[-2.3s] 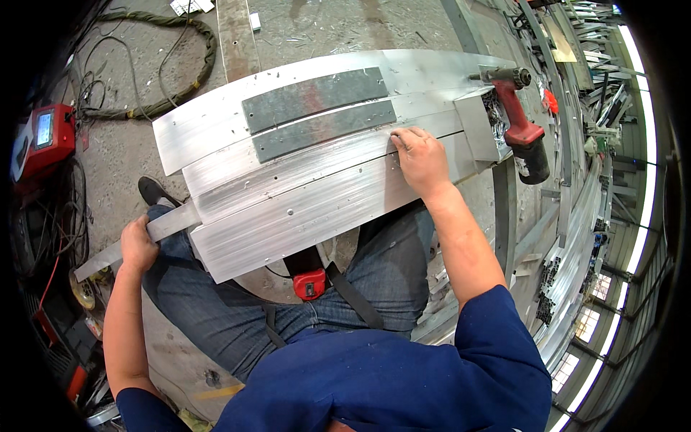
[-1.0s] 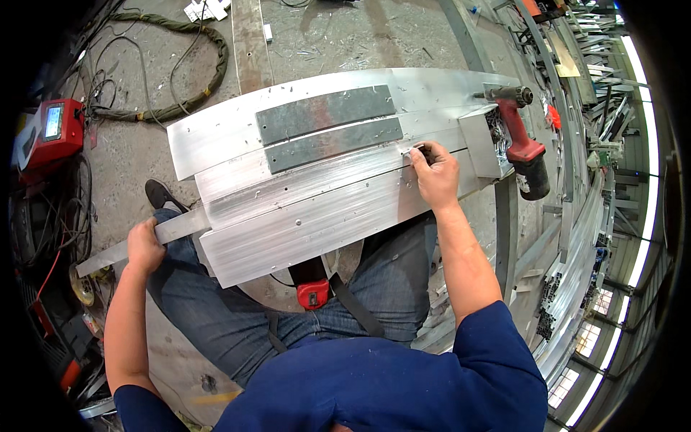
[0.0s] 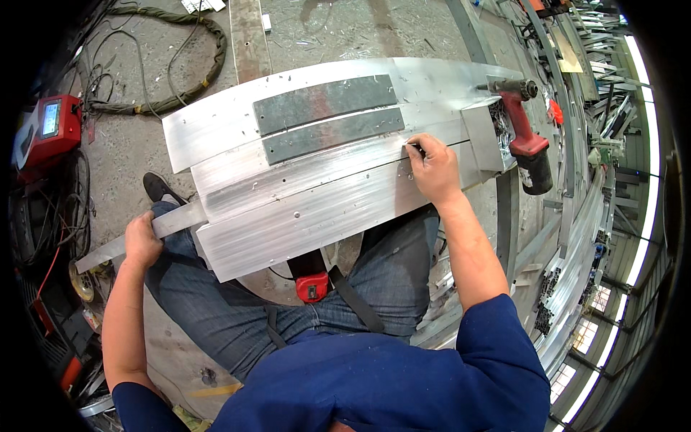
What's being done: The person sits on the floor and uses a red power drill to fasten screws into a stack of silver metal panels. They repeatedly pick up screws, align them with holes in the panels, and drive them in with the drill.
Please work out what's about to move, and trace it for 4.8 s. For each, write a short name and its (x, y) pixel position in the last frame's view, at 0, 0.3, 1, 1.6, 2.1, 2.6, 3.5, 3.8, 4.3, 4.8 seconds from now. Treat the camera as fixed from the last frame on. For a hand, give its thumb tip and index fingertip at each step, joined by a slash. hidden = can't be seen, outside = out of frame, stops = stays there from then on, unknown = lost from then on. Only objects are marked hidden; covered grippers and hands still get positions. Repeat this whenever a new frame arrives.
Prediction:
long narrow metal strip: (141, 234) (142, 233) (136, 238) (123, 246) (126, 244) (129, 243) (130, 243) (131, 244) (134, 239) (138, 236)
small silver rivet: (411, 145) (410, 139) (413, 136) (471, 87) (417, 142) (408, 148) (395, 147) (425, 146) (425, 135) (411, 145)
left hand: (152, 237)/(153, 224) (152, 237)/(152, 225) (149, 239)/(149, 226) (140, 241)/(137, 222) (145, 243)/(141, 231) (144, 243)/(141, 235) (144, 245)/(142, 233) (143, 243)/(143, 231) (146, 240)/(147, 229) (148, 237)/(150, 227)
right hand: (409, 144)/(412, 143) (408, 143)/(411, 142) (418, 137)/(415, 138) (465, 94)/(451, 87) (413, 144)/(406, 141) (406, 150)/(403, 145) (402, 157)/(399, 146) (423, 147)/(421, 142) (421, 135)/(418, 136) (412, 144)/(418, 146)

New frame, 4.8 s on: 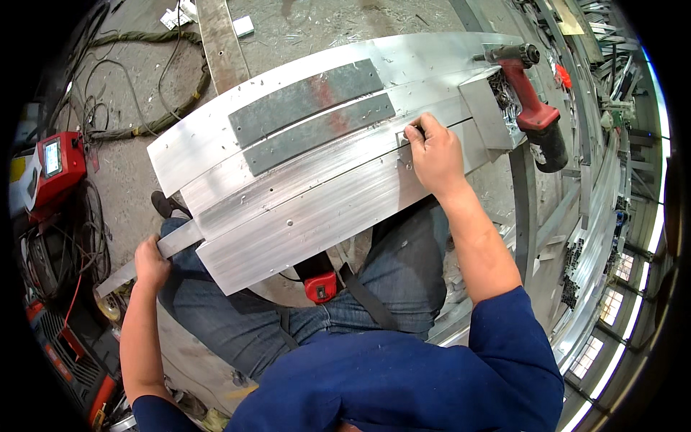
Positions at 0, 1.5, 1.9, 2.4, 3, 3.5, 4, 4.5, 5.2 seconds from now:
right hand: (407, 130)/(415, 132) (405, 125)/(413, 129) (402, 131)/(410, 134) (409, 138)/(411, 139) (404, 126)/(416, 126) (403, 134)/(412, 135) (412, 138)/(414, 136) (402, 128)/(410, 130) (505, 103)/(508, 104)

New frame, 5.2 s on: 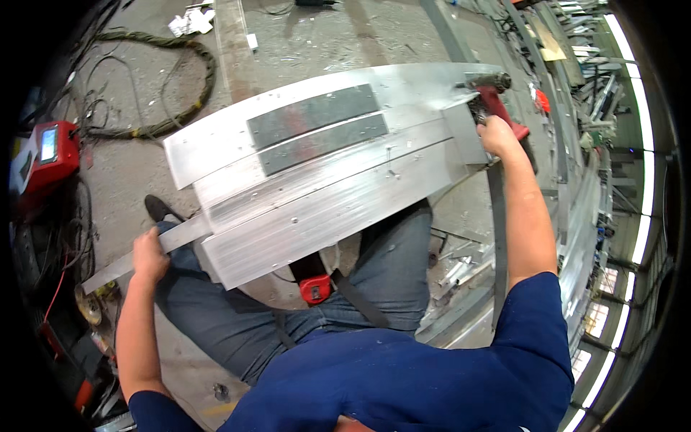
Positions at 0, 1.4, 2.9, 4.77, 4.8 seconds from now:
small silver rivet: hidden hidden (435, 133) (304, 185) (304, 185)
right hand: (485, 126)/(488, 127) (478, 150)/(482, 145) (442, 138)/(439, 131) (297, 192)/(289, 185) (298, 193)/(289, 186)

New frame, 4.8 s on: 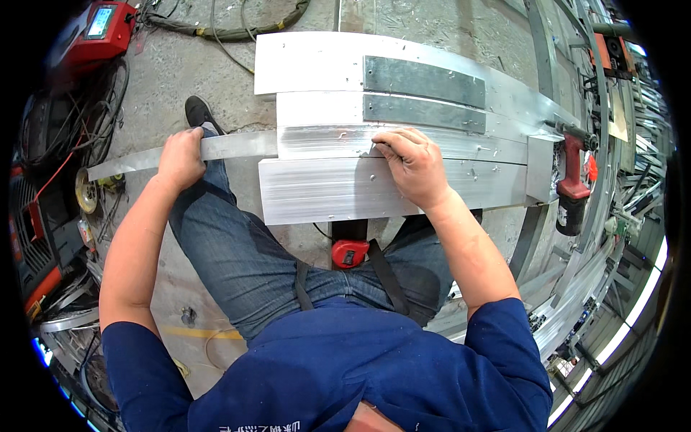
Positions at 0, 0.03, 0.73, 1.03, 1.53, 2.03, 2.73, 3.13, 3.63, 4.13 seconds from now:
red cordless rivet gun (drill): (572, 178) (572, 178) (572, 178) (572, 178) (572, 178) (572, 178) (570, 173) (580, 191) (543, 228) (539, 221)
small silver rivet: (375, 145) (374, 144) (409, 138) (410, 136) (393, 138) (376, 144) (363, 143) stops
right hand: (381, 149)/(377, 139) (381, 150)/(376, 140) (402, 141)/(401, 135) (408, 137)/(411, 134) (386, 143)/(389, 138) (379, 148)/(382, 137) (566, 156)/(571, 150) (577, 171)/(584, 165) (531, 204)/(533, 189) (523, 193)/(524, 187)

